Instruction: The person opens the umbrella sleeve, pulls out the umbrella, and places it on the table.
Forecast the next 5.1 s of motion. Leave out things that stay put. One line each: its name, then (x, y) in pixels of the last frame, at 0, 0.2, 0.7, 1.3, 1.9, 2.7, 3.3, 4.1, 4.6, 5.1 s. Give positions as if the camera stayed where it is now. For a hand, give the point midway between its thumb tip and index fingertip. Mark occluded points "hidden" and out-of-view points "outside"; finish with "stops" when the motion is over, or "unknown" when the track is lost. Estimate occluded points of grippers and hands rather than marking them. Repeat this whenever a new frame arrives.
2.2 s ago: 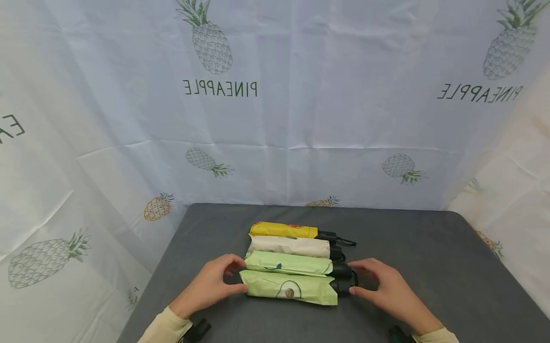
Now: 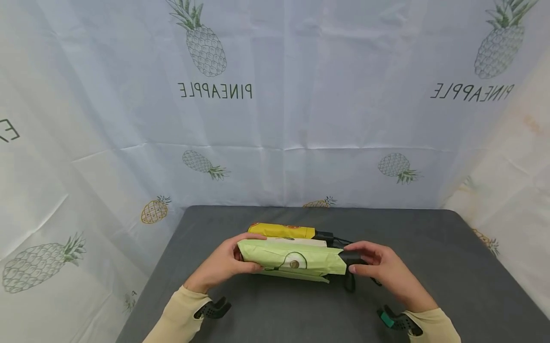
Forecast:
black folded umbrella with yellow tip: (351, 257) (352, 258) (351, 257) (353, 256) (356, 254) (357, 251) (359, 251) (363, 251) (367, 250) (369, 250)
left hand: (262, 256) (264, 256) (263, 255) (262, 255) (262, 254) (258, 252) (255, 250) stops
right hand: (349, 261) (349, 259) (349, 256) (359, 253) (367, 250) (380, 246) (387, 246) (395, 247) (405, 246) (414, 247)

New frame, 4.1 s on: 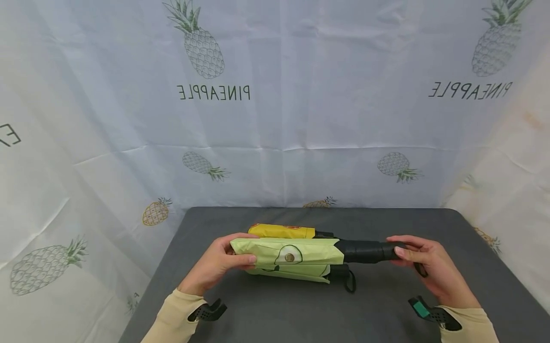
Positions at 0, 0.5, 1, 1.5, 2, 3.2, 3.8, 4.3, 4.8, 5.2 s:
green avocado-print umbrella sleeve: (287, 252) (285, 250) (284, 251) (285, 251) (279, 253) (288, 297) (287, 303) stops
black folded umbrella with yellow tip: (363, 251) (367, 250) (370, 250) (375, 252) (386, 255) (402, 232) (398, 234) stops
left hand: (256, 250) (253, 250) (252, 250) (253, 250) (246, 253) (260, 288) (260, 294) (245, 268) (250, 267) (250, 270)
right hand: (395, 246) (405, 245) (413, 246) (421, 248) (438, 251) (450, 236) (442, 238) (438, 237) (403, 233) (347, 266)

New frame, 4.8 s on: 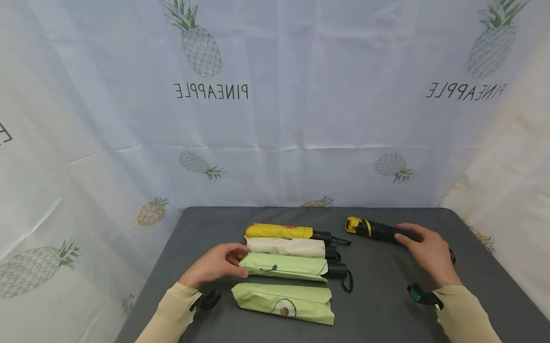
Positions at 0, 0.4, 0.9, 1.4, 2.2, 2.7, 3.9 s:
light green umbrella sleeve with dark markings: (284, 267) (284, 267) (284, 269) (284, 270) (282, 255) stops
black folded umbrella with green striped tip: (338, 272) (338, 272) (338, 272) (338, 273) (340, 259) (344, 255) (343, 254)
left hand: (247, 267) (247, 270) (250, 270) (251, 273) (249, 257) (251, 250) (254, 252)
right hand: (400, 233) (344, 266) (340, 277) (336, 279) (339, 260) (342, 255) (348, 250)

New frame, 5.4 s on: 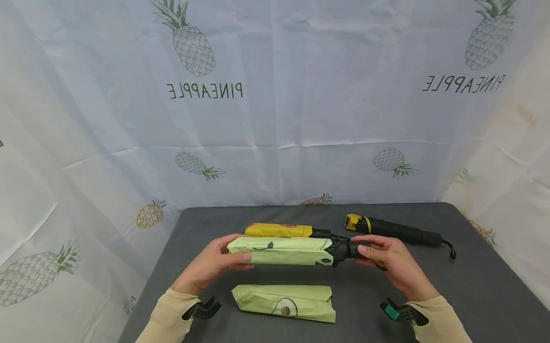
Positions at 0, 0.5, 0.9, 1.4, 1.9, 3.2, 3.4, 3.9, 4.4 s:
black folded umbrella with green striped tip: (344, 250) (344, 249) (345, 248) (347, 248) (349, 248) (354, 246) (357, 246) (369, 249) (397, 247)
right hand: (357, 246) (360, 244) (363, 243) (369, 242) (375, 242) (387, 241) (393, 242) (416, 245) (453, 251)

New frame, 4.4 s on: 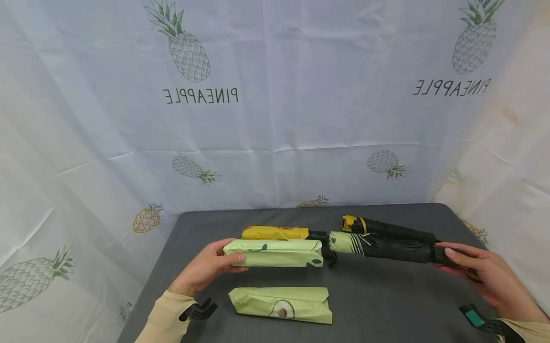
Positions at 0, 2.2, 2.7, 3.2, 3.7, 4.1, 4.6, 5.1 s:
light green umbrella sleeve with dark markings: (273, 253) (277, 275) stops
black folded umbrella with short handle: hidden (326, 251) (326, 251) (326, 249) (327, 251) (327, 252) (328, 245) (330, 240)

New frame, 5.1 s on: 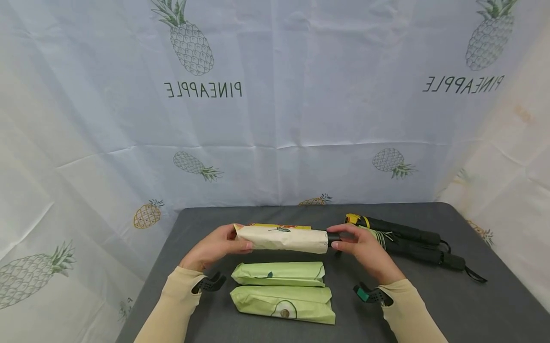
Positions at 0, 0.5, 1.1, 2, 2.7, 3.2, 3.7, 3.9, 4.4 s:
black folded umbrella with short handle: (334, 239) (341, 233) (343, 232) (345, 231) stops
right hand: (331, 238) (336, 233) (342, 229) (349, 226) (354, 224) (358, 223) (361, 223) (362, 223) (366, 222)

